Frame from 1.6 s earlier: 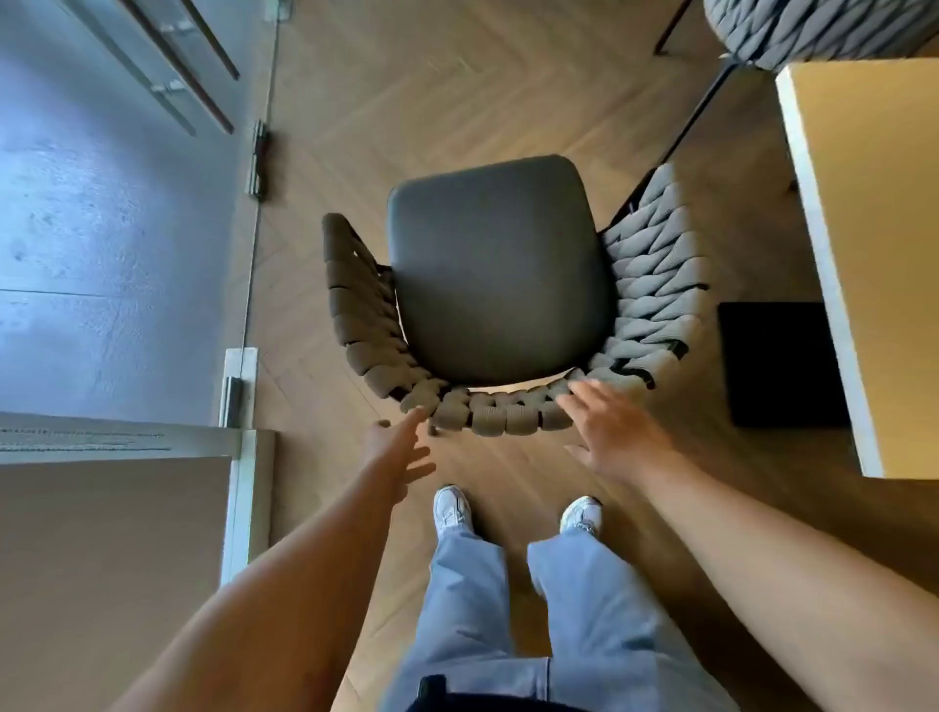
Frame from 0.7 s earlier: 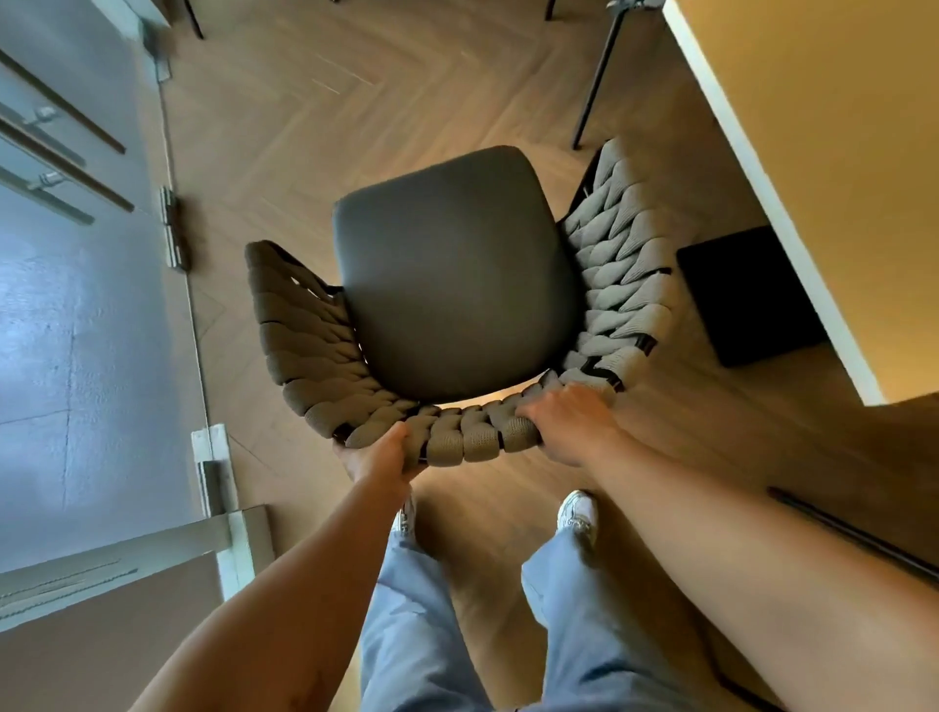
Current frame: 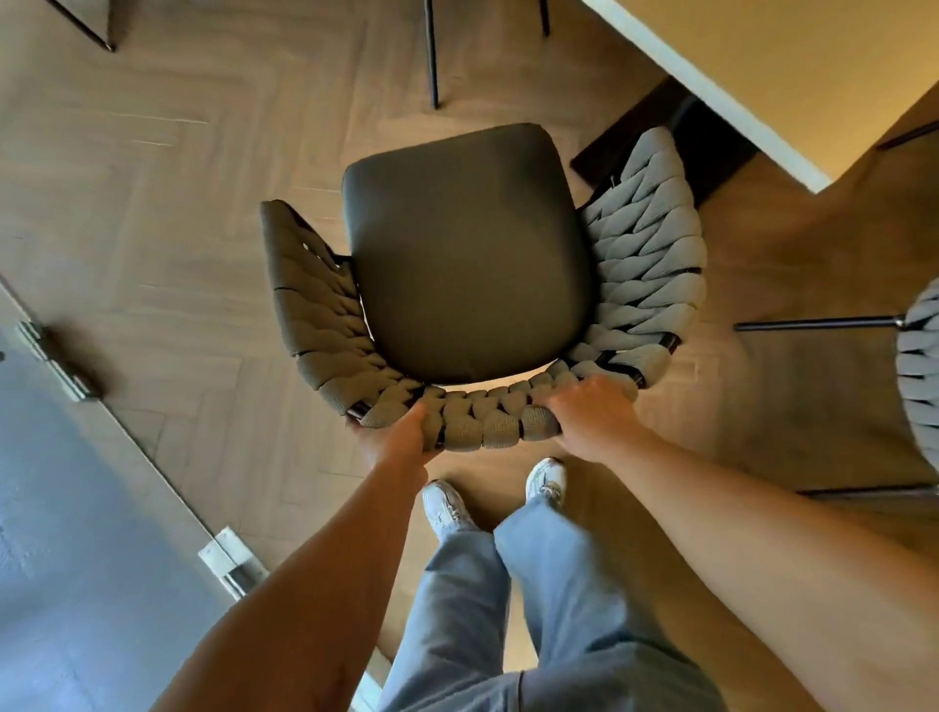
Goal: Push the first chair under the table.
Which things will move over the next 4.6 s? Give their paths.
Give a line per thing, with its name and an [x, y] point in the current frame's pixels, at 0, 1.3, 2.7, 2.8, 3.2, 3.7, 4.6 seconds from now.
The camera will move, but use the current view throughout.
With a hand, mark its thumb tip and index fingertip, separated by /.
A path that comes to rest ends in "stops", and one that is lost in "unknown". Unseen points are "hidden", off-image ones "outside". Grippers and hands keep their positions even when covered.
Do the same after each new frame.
woven gray chair with dark gray seat: [472, 282] [454, 273] [367, 220] [364, 214] [354, 205] [364, 234] [354, 242]
left hand: [432, 398]/[390, 404] [352, 373]/[328, 348] [258, 252]/[258, 211] [257, 239]/[257, 198] [255, 224]/[254, 189] [250, 261]/[254, 217] [239, 261]/[242, 243]
right hand: [549, 422]/[540, 400] [528, 409]/[541, 427] [334, 366]/[356, 378] [326, 353]/[351, 371] [356, 354]/[379, 380] [360, 396]/[401, 419] [353, 414]/[365, 435]

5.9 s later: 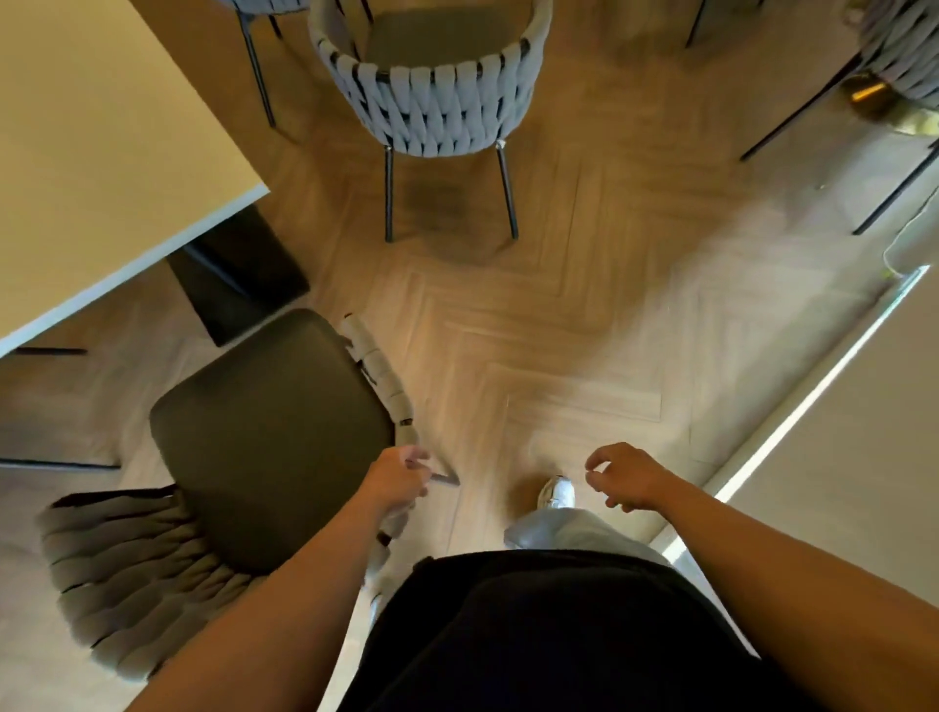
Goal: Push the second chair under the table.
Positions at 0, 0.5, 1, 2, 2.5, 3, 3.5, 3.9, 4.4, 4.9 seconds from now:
woven gray chair with olive-gray seat: [437, 62] [437, 62] [437, 62] [437, 62] [442, 62] [440, 57] [426, 61] [414, 63] [404, 48] [403, 42]
left hand: [426, 468]/[429, 459] [492, 312]/[495, 308] [453, 155]/[458, 156] [355, 42]/[351, 62] [361, 55]/[351, 59] [364, 66]/[352, 66] [399, 93]/[386, 98] [417, 105]/[400, 113] [397, 87]/[390, 109] [415, 82]/[403, 101]
right hand: [588, 474]/[587, 474] [692, 332]/[692, 335] [636, 133]/[632, 141] [504, 42]/[511, 75] [476, 69]/[486, 93] [489, 71]/[501, 80] [505, 48]/[512, 60] [501, 38]/[509, 48] [472, 12]/[490, 40] [488, 30]/[495, 41]

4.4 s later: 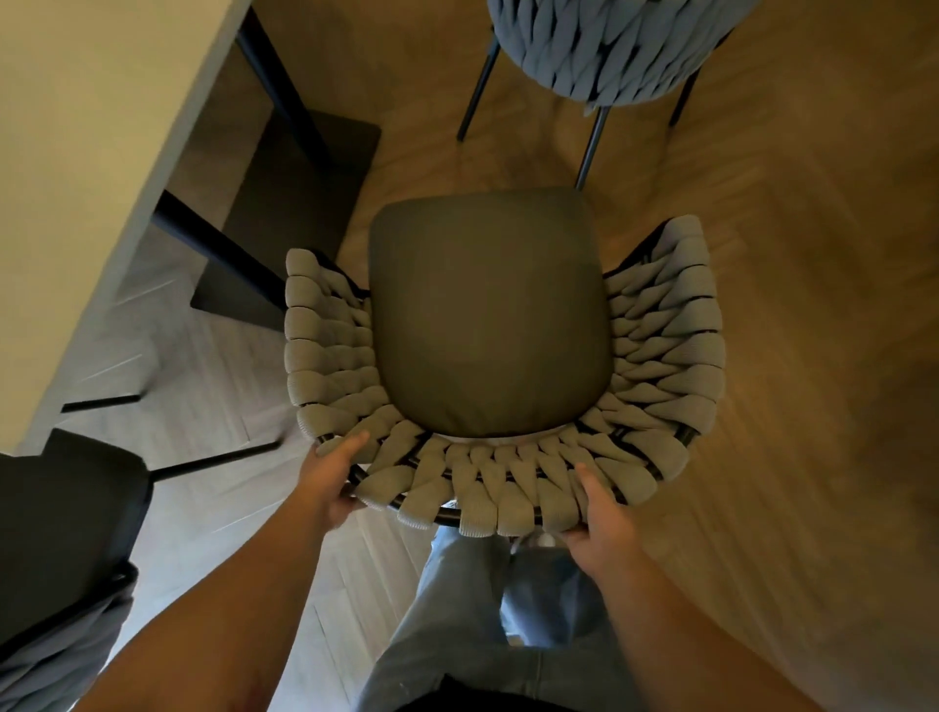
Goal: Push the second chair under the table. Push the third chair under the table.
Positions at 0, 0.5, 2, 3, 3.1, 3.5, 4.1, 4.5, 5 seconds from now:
woven gray chair with olive-gray seat: [493, 341] [500, 333] [472, 295] [483, 290] [485, 293] [487, 298] [471, 299] stops
left hand: [370, 432]/[355, 428] [395, 452]/[376, 437] [526, 429]/[497, 454] [621, 362]/[589, 399] [621, 367]/[591, 403] [623, 373]/[591, 413] [671, 380]/[661, 386] [741, 355]/[711, 353] [810, 168]/[779, 171]
right hand: [561, 459]/[579, 472] [587, 464]/[602, 459] [625, 280]/[617, 276] [638, 234]/[632, 236] [642, 239]/[633, 239] [650, 244]/[642, 246] [707, 241]/[690, 242] [830, 211]/[797, 208] [928, 100]/[898, 107]

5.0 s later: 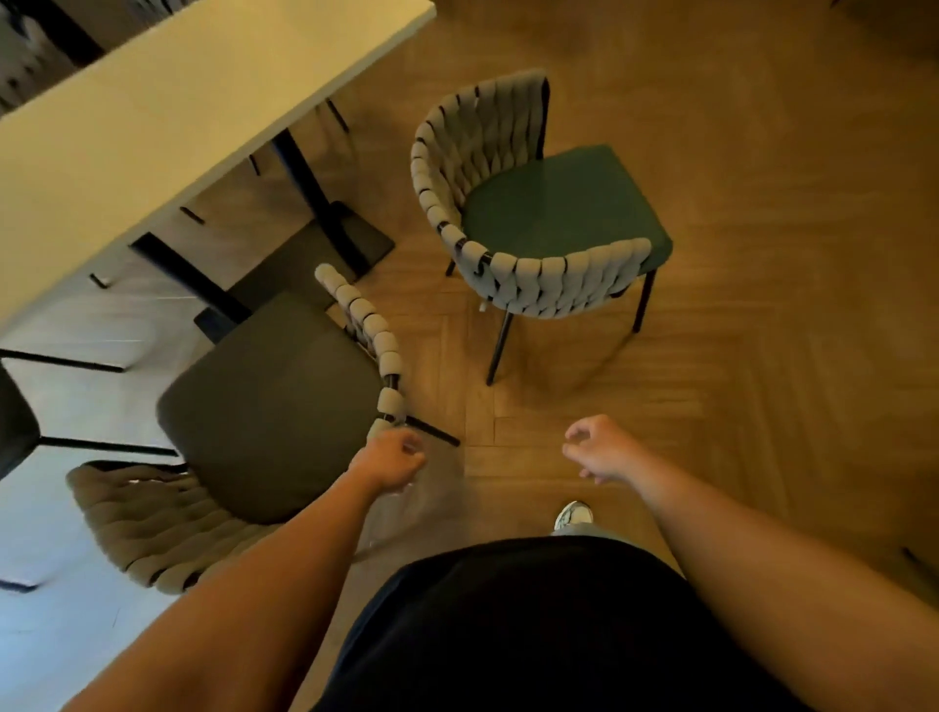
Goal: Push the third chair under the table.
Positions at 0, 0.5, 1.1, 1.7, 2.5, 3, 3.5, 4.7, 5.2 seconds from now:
woven gray chair with green seat: [540, 208] [540, 208] [542, 229] [535, 232] [512, 239] [516, 238] [497, 254] [487, 259] [486, 257]
left hand: [418, 457]/[421, 445] [507, 346]/[506, 341] [468, 229]/[468, 202] [470, 226]/[461, 219] [561, 258]/[520, 259] [530, 265]/[488, 267] [601, 244]/[555, 270] [522, 284]/[484, 304] [525, 283]/[503, 296]
right hand: [564, 444]/[567, 436] [625, 369]/[623, 371] [543, 250]/[543, 275] [540, 264]/[553, 276] [613, 224]/[636, 237] [578, 261]/[590, 268] [614, 224]/[617, 224] [593, 228]/[595, 231] [594, 228]/[594, 231]

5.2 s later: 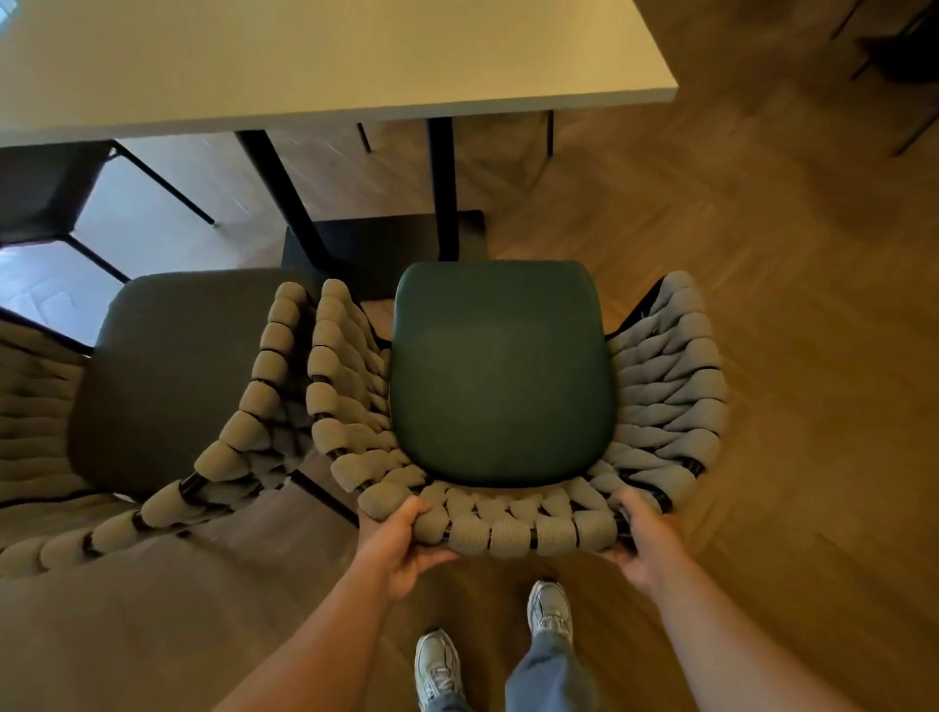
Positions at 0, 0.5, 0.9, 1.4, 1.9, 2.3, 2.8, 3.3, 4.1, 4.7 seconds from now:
woven gray chair with olive-gray seat: [164, 399] [164, 399] [164, 399] [164, 399] [164, 399] [164, 399] [164, 399] [184, 405] [227, 348] [252, 339]
woven gray chair with green seat: [505, 393] [503, 354] [499, 323] [499, 310] [494, 295] stops
left hand: [431, 507]/[403, 490] [441, 444]/[415, 433] [442, 395]/[419, 390] [444, 373]/[418, 369] [422, 378]/[415, 384] [71, 387]/[100, 399] outside outside outside outside
right hand: [609, 500]/[616, 496] [604, 440]/[616, 436] [595, 386]/[603, 384] [591, 368]/[600, 368] [575, 376]/[587, 379] [363, 400]/[378, 410] [59, 522]/[144, 534] [110, 517]/[157, 514] [138, 418]/[173, 414] [146, 398]/[184, 394]

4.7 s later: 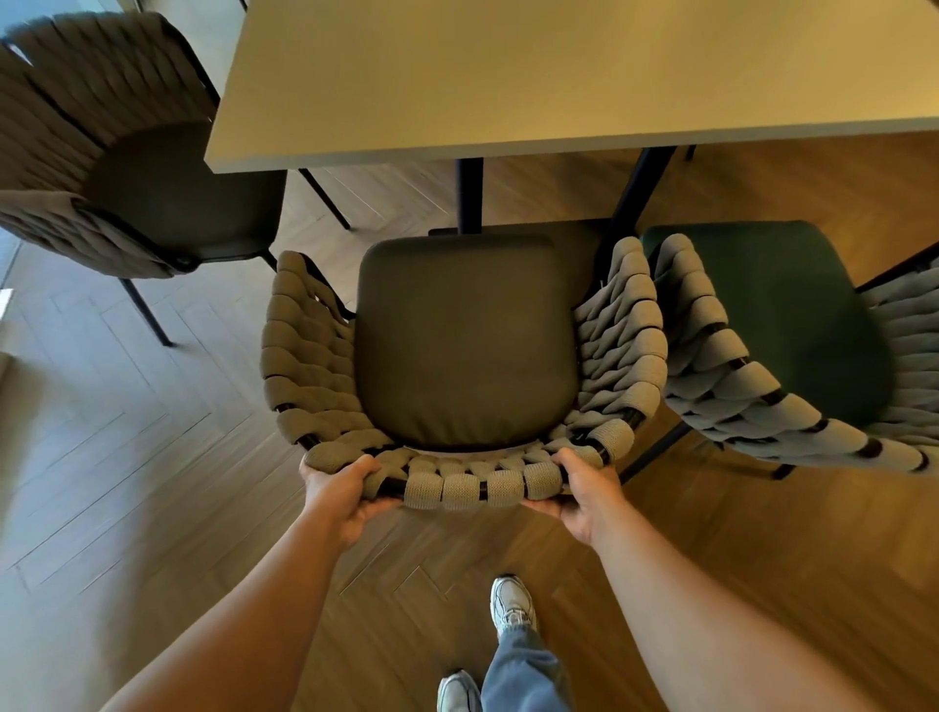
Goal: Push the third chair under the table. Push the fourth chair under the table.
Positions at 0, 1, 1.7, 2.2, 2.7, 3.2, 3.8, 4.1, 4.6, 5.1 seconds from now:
woven gray chair with olive-gray seat: [465, 363] [441, 324] [441, 324] [441, 324] [441, 324] [441, 324] [441, 324] hidden hidden hidden
left hand: [382, 468]/[328, 443] [400, 534]/[379, 503] outside outside outside outside outside outside outside outside
right hand: [545, 461]/[559, 451] [565, 512]/[576, 497] outside outside outside outside outside outside outside outside

